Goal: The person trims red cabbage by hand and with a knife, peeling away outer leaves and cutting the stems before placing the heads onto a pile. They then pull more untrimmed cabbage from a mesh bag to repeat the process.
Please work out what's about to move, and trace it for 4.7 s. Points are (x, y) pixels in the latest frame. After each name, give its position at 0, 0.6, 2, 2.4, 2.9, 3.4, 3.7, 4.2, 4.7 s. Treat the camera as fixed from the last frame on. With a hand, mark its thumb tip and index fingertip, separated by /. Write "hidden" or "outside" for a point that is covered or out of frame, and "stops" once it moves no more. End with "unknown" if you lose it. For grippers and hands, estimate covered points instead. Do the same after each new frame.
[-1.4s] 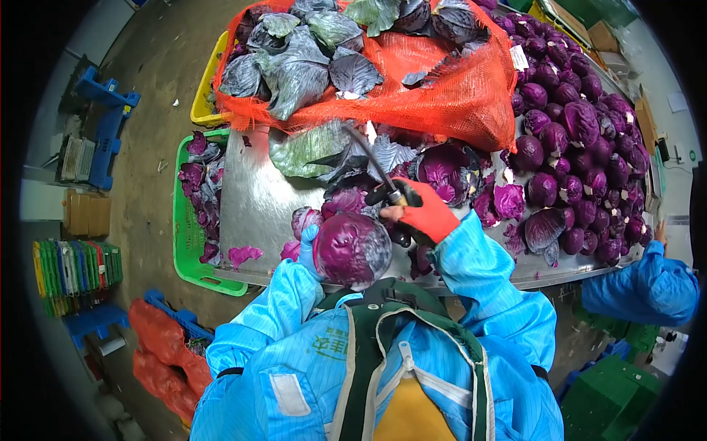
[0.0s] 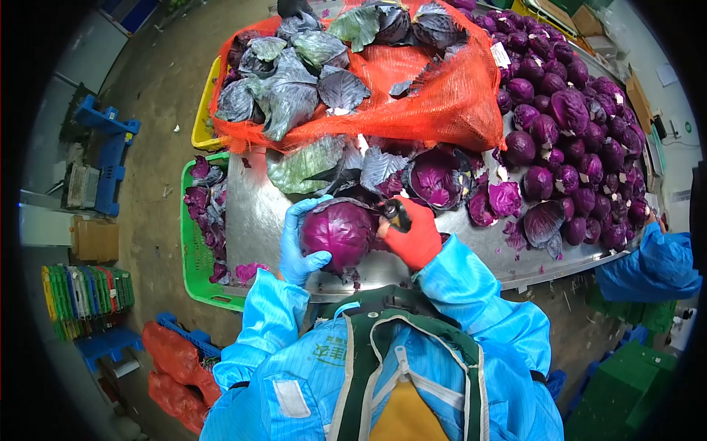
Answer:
curved knife: (392, 213) (462, 188) (593, 278) (581, 299) (602, 279) (504, 189) (476, 191) (461, 156) (355, 86)
peeled red cabbage head: (337, 234) (371, 228) (639, 208) (631, 221) (631, 221) hidden hidden hidden hidden
large red cabbage head: (285, 97) (285, 97) (285, 97) (285, 97) (285, 97) (285, 97) (285, 97) (327, 105) (316, 114)
cupped purple cabbage leaf: (437, 179) (437, 179) hidden hidden (486, 180) (370, 170) stops
magenta cabbage leaf: (504, 198) (504, 198) hidden hidden (507, 197) (486, 204) stops
left hand: (332, 258)/(315, 201) (366, 222)/(410, 215) (653, 186)/(651, 201) (641, 209)/(632, 222) (507, 252)/(512, 229) (273, 213)/(259, 190) (220, 103)/(215, 97) (298, 119)/(284, 109) (292, 93)/(279, 96)
right hand: (377, 226)/(381, 206) (454, 211)/(447, 191) (593, 274)/(587, 268) (580, 295)/(575, 292) (601, 273)/(598, 268) (493, 198)/(488, 189) (461, 201)/(457, 194) (446, 164)/(442, 162) (341, 83)/(343, 81)

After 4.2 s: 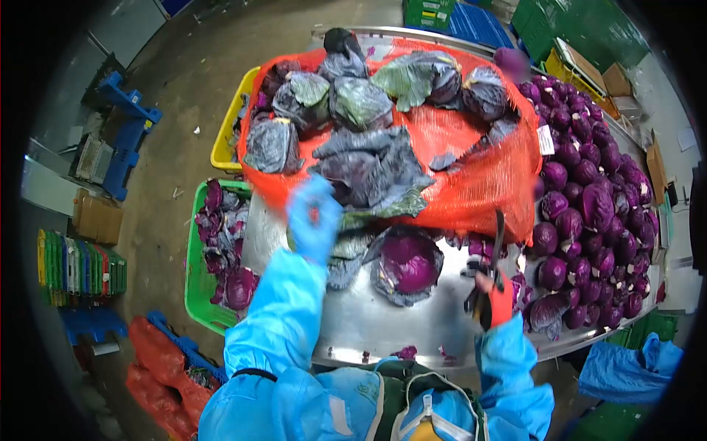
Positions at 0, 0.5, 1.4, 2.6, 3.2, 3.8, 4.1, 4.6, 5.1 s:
curved knife: (494, 265) (395, 151) (521, 278) (437, 306) (438, 304) (435, 308) (426, 294) (410, 276) (391, 282)
large red cabbage head: (367, 176) (348, 170) (407, 308) (390, 277) (401, 286) (396, 283) (383, 290) (374, 300) (329, 312)
large green cabbage leaf: (328, 232) (328, 232) (328, 232) (328, 232) (328, 232) (328, 232) (328, 232) (328, 232) (282, 216)
left hand: (339, 202)/(324, 185) (331, 155)/(314, 148) (418, 339)/(427, 312) (414, 304)/(396, 275) (431, 312)/(411, 282) (414, 321)/(396, 284) (400, 315)/(378, 287) (387, 310)/(376, 303) (353, 334)/(328, 316)
right hand: (478, 273)/(474, 265) (382, 147)/(383, 142) (495, 302)/(505, 287) (429, 330)/(436, 318) (431, 311)/(437, 302) (423, 316)/(433, 303) (423, 316)/(429, 286) (419, 303)/(416, 274) (311, 273)/(302, 261)

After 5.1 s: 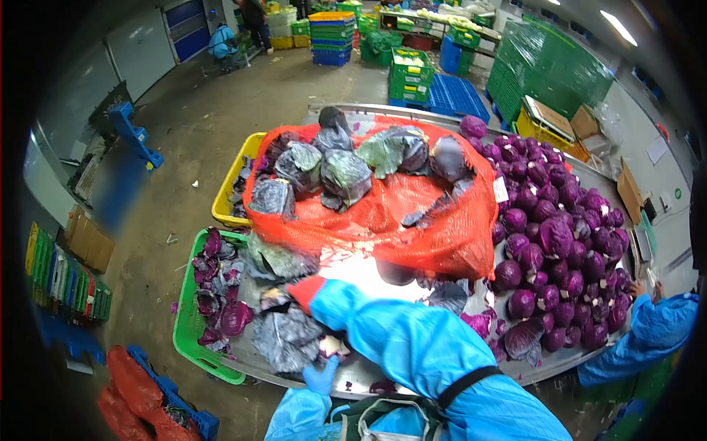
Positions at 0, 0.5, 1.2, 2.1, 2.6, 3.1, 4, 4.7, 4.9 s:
curved knife: (369, 313) (351, 316) (429, 314) (404, 345) (431, 330) (441, 327) (430, 317) (419, 332) (414, 337)
large red cabbage head: (315, 344) (330, 339) (400, 359) (390, 350) (403, 346) (381, 343) (399, 346) (398, 345) (392, 342)
blue-grey cabbage leaf with stem: (446, 295) (446, 295) (446, 295) (446, 295) (446, 295) (463, 299) stops
left hand: (336, 358)/(314, 342) (322, 332)/(304, 318) (389, 357)/(383, 342) (397, 358)/(375, 329) (408, 359)/(387, 331) (387, 355)/(363, 326) (398, 362)/(398, 321) (396, 357)/(390, 314) (402, 356)/(371, 325)
right hand: (301, 303)/(293, 293) (343, 332)/(346, 313) (428, 331)/(423, 322) (409, 355)/(420, 335) (426, 332)/(432, 325) (438, 331)/(452, 308) (426, 327)/(431, 319) (413, 344)/(418, 325) (410, 353)/(420, 336)

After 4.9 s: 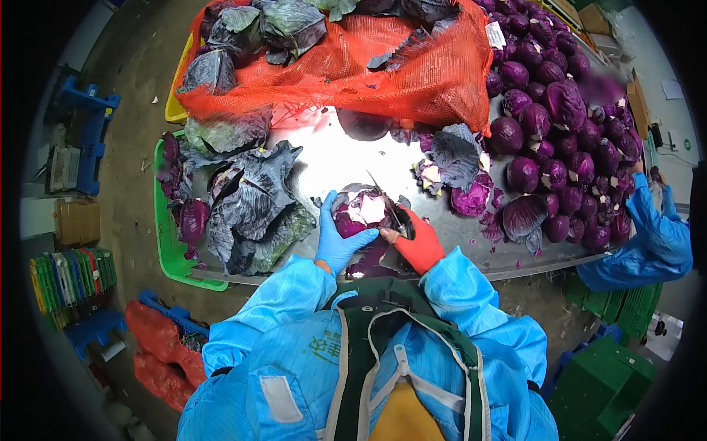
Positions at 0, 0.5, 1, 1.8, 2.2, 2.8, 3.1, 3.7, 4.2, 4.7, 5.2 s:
curved knife: (389, 207) (385, 199) (405, 200) (387, 199) (412, 175) (407, 195) (367, 211) (391, 198) (418, 206) (409, 206) (381, 206)
large red cabbage head: (361, 216) (369, 212) (342, 213) (362, 214) (370, 224) (359, 217) (364, 216) (369, 213) (383, 219) (384, 217) (376, 209)
left hand: (375, 235)/(334, 195) (382, 234)/(348, 184) (355, 220)/(314, 192) (384, 233)/(360, 188) (382, 242)/(368, 198) (373, 242)/(335, 191) (382, 238)/(344, 192) (384, 241)/(353, 185) (391, 247)/(368, 189) (392, 245)/(370, 186) (388, 230)/(358, 176)
right hand: (384, 231)/(397, 206) (393, 212)/(397, 192) (403, 207)/(404, 199) (381, 214)/(385, 190) (403, 187)/(413, 165) (398, 207)/(406, 177) (381, 226)/(388, 193) (381, 211)/(388, 196) (406, 215)/(411, 203) (401, 228)/(408, 196) (396, 232)/(403, 197)

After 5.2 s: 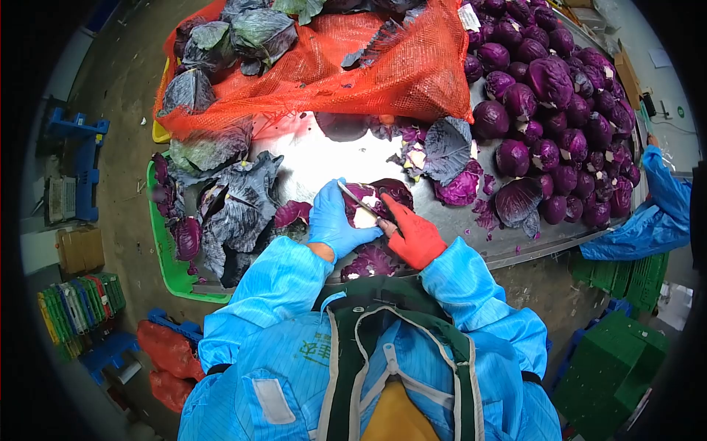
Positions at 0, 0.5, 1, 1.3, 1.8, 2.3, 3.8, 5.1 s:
curved knife: (365, 206) (426, 194) (376, 199) (362, 206) (374, 190) (328, 184) (384, 171) (394, 191)
large red cabbage head: (360, 209) (353, 218) (345, 222) (342, 221) (336, 226) (329, 226) (326, 237) (338, 204)
left hand: (375, 229)/(339, 179) (362, 247)/(336, 189) (353, 249)/(332, 193) (363, 245)/(331, 197) (352, 254)/(329, 207) (347, 239)/(308, 202) (331, 266)/(310, 205) (321, 192)/(360, 191)
right hand: (382, 231)/(387, 195) (424, 180)/(414, 179) (363, 215)/(370, 192) (350, 230)/(362, 195) (358, 200)/(371, 179) (337, 208)/(349, 185) (372, 180)/(377, 169) (374, 216)/(374, 167)

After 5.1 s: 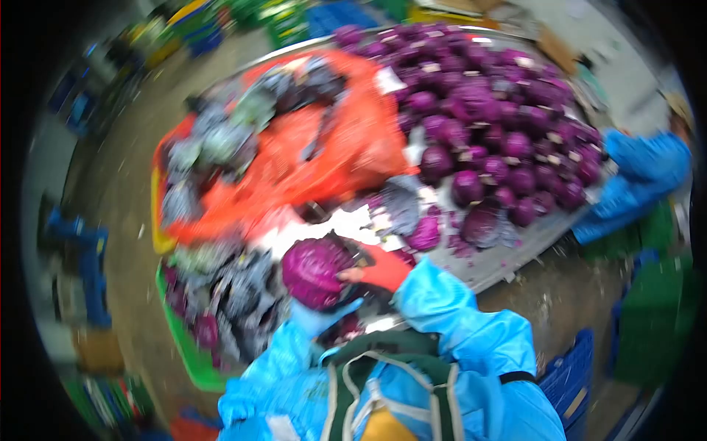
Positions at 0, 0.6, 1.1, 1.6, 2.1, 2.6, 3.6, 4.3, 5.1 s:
curved knife: (353, 251) (503, 218) (599, 200) (600, 255) (583, 254) (546, 210) (402, 272) (358, 251) (400, 240)
large red cabbage head: (316, 272) (497, 212) (587, 179) (598, 141) (611, 146) hidden hidden hidden hidden
leafy red cabbage head: (181, 205) (181, 205) (181, 205) (181, 205) (181, 205) (181, 205) (181, 205) (198, 227) (273, 219)
magenta cabbage leaf: (425, 232) hidden hidden hidden hidden (326, 244) hidden hidden hidden
blue-grey cabbage leaf with stem: (399, 206) (399, 206) hidden hidden hidden (346, 212) (301, 237) stops
left hand: (303, 267)/(334, 259) (474, 196)/(475, 197) (586, 169)/(574, 169) (595, 131)/(598, 142) (576, 191)/(577, 189) (381, 280)/(373, 253) (157, 226)/(150, 220) (186, 213)/(174, 205) (304, 257)/(302, 234)
right hand: (342, 274)/(335, 238) (492, 228)/(491, 216) (600, 197)/(591, 196) (598, 251)/(592, 247) (587, 244)/(581, 243) (529, 208)/(520, 209) (389, 275)/(385, 270) (349, 256)/(345, 253) (390, 245)/(385, 242)

